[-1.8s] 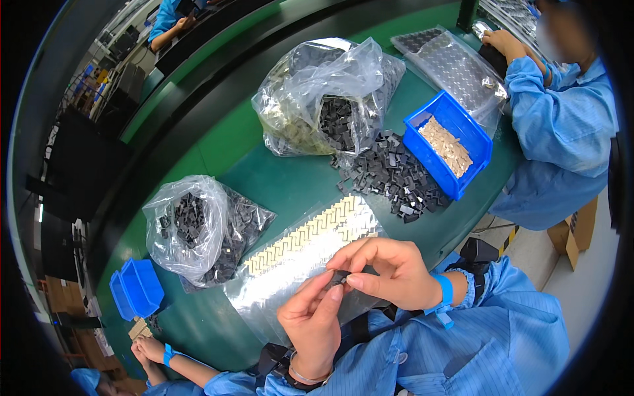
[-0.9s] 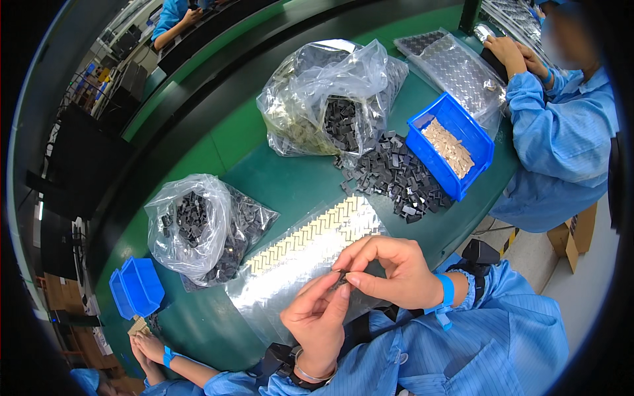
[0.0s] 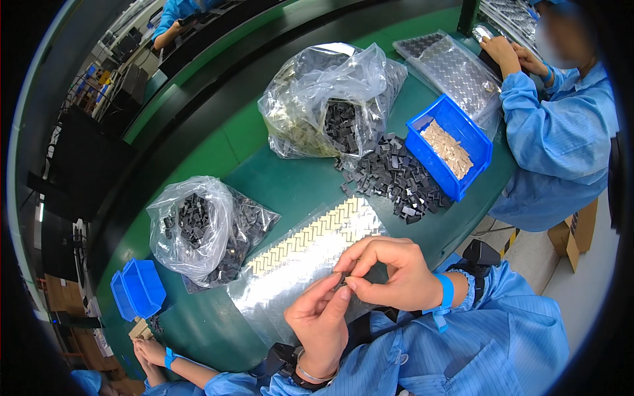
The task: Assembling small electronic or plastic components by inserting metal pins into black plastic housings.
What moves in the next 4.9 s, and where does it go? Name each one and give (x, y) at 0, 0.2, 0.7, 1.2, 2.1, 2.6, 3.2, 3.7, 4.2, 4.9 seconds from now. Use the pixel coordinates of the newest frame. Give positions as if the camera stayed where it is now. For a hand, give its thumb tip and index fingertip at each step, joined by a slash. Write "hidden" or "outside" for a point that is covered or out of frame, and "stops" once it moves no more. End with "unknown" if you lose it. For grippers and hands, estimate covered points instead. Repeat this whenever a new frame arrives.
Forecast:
small black plastic housing: (343, 280) (343, 279) (336, 280) (335, 276) (334, 281) (340, 290) (329, 280) (194, 317) hidden hidden
left hand: (346, 292)/(333, 273) (345, 293)/(332, 273) (336, 292)/(329, 274) (327, 286)/(328, 270) (337, 292)/(321, 273) (342, 295)/(329, 266) (319, 290)/(328, 272) (196, 328)/(187, 311) (218, 271)/(199, 248) (176, 248)/(143, 219)
right hand: (351, 281)/(359, 277) (348, 284)/(361, 278) (346, 282)/(352, 278) (345, 277)/(348, 274) (344, 284)/(340, 274) (345, 294)/(357, 288) (332, 283)/(340, 278) (349, 289)/(354, 272) (350, 257)/(355, 247) (357, 270)/(359, 258)

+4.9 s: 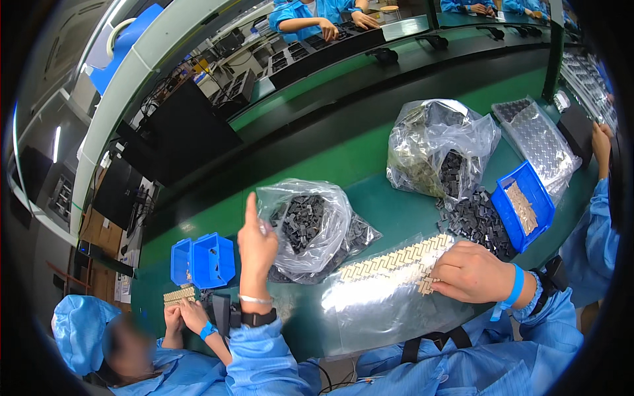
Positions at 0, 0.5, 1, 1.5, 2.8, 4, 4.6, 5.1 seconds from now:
left hand: (270, 235)/(246, 200) (293, 237)/(279, 211) (300, 254)/(294, 233) (412, 309)/(412, 274) (414, 297)/(413, 268) (418, 295)/(431, 291) (415, 288)/(423, 291) (419, 306)/(424, 301)
right hand: (436, 290)/(441, 280) (442, 289)/(446, 281) (451, 291)/(453, 285) (427, 304)/(429, 291) (423, 294)/(423, 280) (437, 294)/(438, 291) stops

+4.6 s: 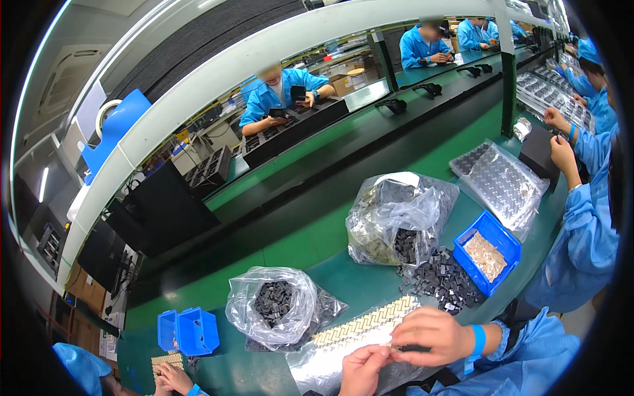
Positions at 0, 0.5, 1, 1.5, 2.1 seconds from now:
left hand: (382, 350)/(390, 352) (389, 364)/(394, 359) stops
right hand: (400, 353)/(394, 347) (397, 356)/(396, 349) (398, 357)/(392, 350) (395, 357)/(394, 349) (411, 332)/(408, 328)

